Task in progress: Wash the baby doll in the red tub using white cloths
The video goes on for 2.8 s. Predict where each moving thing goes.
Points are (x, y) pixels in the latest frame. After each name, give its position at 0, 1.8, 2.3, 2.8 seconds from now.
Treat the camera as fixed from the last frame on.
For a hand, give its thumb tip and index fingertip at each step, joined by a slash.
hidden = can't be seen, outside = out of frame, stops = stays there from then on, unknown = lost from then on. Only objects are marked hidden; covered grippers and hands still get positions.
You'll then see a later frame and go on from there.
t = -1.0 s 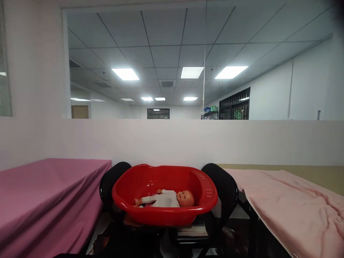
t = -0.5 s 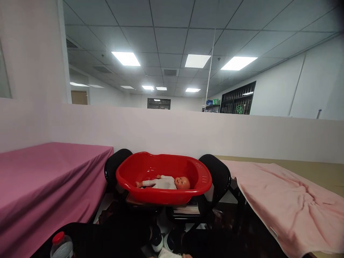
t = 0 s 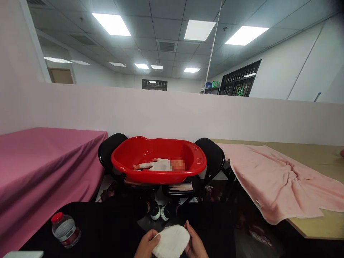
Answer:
white patterned cloth: (171, 242) (165, 234) (165, 235) (169, 151)
left hand: (160, 231)/(157, 240) (160, 222)/(162, 230) (157, 216)/(158, 219) (152, 140)/(154, 143)
right hand: (186, 221)/(183, 227) (174, 235)/(175, 221) (176, 227)/(175, 234) (182, 147)/(179, 147)

